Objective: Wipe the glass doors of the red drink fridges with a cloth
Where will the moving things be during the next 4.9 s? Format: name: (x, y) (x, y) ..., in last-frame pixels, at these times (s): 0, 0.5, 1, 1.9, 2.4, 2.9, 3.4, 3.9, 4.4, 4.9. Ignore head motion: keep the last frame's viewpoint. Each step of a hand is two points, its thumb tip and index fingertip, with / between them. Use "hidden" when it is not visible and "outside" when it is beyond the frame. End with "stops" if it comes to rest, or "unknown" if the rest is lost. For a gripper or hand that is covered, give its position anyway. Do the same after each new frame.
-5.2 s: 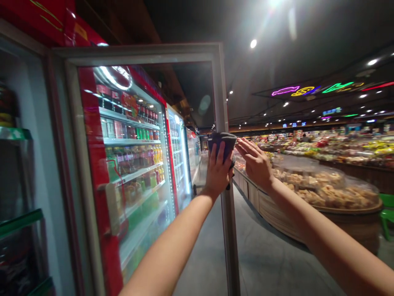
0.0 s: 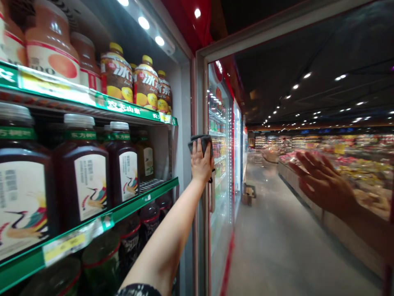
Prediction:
dark gray cleaning cloth: (201, 148) (202, 175) (216, 185) (251, 194) (268, 193) (290, 192) (306, 190) (323, 175) (342, 172) (343, 187)
left hand: (211, 160)/(209, 145) (208, 187)/(211, 172) (228, 194)/(222, 177) (257, 204)/(262, 191) (271, 206)/(281, 195) (289, 206)/(300, 196) (305, 207)/(321, 197) (328, 198)/(345, 182) (357, 194)/(369, 175) (359, 206)/(365, 186)

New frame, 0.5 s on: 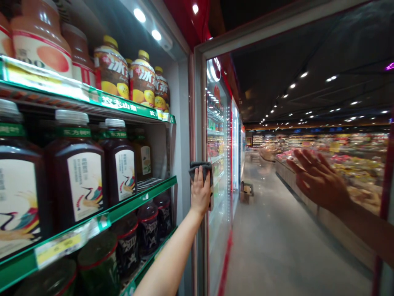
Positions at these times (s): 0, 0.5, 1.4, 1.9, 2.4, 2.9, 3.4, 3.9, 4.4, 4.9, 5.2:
dark gray cleaning cloth: (201, 173) (214, 183) (249, 191) (266, 190) (288, 189) (303, 187) (319, 172) (338, 169) (339, 183) (296, 188) (299, 198)
left hand: (206, 186)/(210, 170) (226, 191)/(221, 175) (255, 201)/(260, 188) (268, 203)/(279, 192) (286, 203)/(297, 192) (302, 204)/(318, 194) (325, 195)/(340, 179) (352, 190)/(363, 172) (354, 201)/(360, 182) (313, 205)/(317, 188) (304, 214)/(315, 201)

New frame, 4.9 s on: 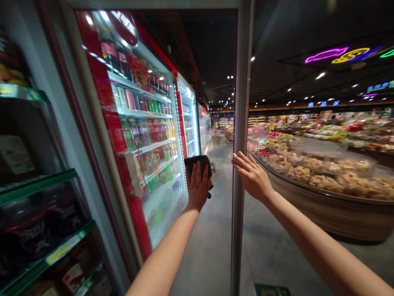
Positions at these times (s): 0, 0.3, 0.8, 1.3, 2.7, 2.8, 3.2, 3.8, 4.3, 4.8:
dark gray cleaning cloth: (198, 169) (200, 177) (173, 177) (151, 188) (118, 197) (110, 189) (116, 206) (121, 217) (137, 208) (135, 196)
left hand: (210, 180)/(210, 167) (204, 189)/(209, 177) (184, 189)/(183, 176) (163, 199)/(162, 188) (120, 208)/(126, 194) (121, 201)/(121, 185) (132, 211)/(126, 198) (129, 225)/(127, 209) (151, 216)/(143, 202) (148, 206)/(143, 193)
right hand: (242, 172)/(229, 164) (236, 177)/(223, 171) (221, 183)/(207, 173) (212, 191)/(203, 176) (188, 200)/(178, 186) (188, 199)/(178, 186) (189, 199)/(179, 186) stops

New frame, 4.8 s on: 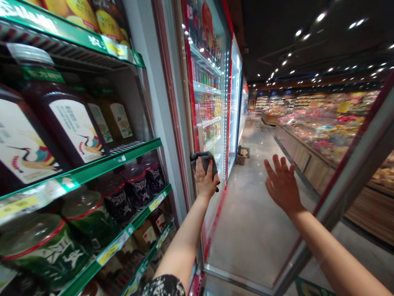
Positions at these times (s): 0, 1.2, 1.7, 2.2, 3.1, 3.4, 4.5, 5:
dark gray cleaning cloth: (203, 165) (230, 191) (244, 186) (264, 166) (269, 162) (277, 179) (295, 169) (296, 158)
left hand: (215, 177)/(211, 164) (231, 198)/(241, 191) (240, 193)/(255, 190) (259, 177)/(275, 172) (264, 173)/(278, 168) (274, 184)/(289, 184) (298, 179)/(306, 178) (301, 169)/(312, 167)
right hand: (268, 176)/(266, 161) (279, 175)/(263, 156) (292, 180)/(271, 162) (302, 186)/(279, 171) (304, 185)/(290, 175) (309, 189)/(294, 179) (329, 195)/(313, 182) (323, 200)/(310, 183)

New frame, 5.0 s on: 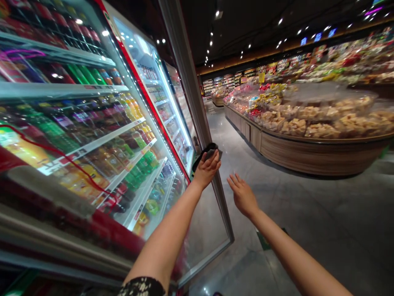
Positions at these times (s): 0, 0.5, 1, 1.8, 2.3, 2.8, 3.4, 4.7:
dark gray cleaning cloth: (207, 157) (211, 183) (198, 195) (176, 217) (158, 228) (140, 240) (137, 216) (8, 200)
left hand: (215, 167)/(223, 161) (210, 190)/(220, 188) unknown
right hand: (239, 191)/(226, 178) (234, 194)/(222, 181) (224, 195)/(213, 186) (218, 203)/(202, 194) (216, 207)/(206, 195) (202, 214)/(182, 209) (202, 211)/(182, 209) (203, 205)/(179, 204)

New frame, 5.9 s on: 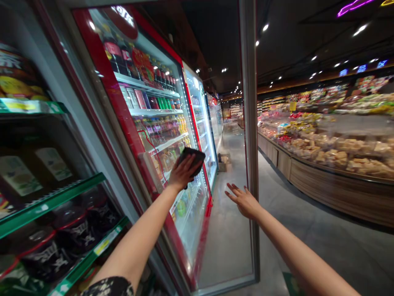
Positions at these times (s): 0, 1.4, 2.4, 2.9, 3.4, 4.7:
dark gray cleaning cloth: (191, 163) (236, 192) (243, 204) (234, 215) (212, 219) (152, 215)
left hand: (193, 177)/(200, 165) (231, 196)/(243, 197) (241, 214)/(248, 208) (234, 224)/(239, 218) (216, 226)/(217, 219) (165, 216)/(157, 209)
right hand: (242, 201)/(225, 192) (257, 205)/(248, 200) (258, 216)/(251, 212) (261, 220)/(253, 216) (239, 220)/(235, 212) (214, 234)/(214, 226)

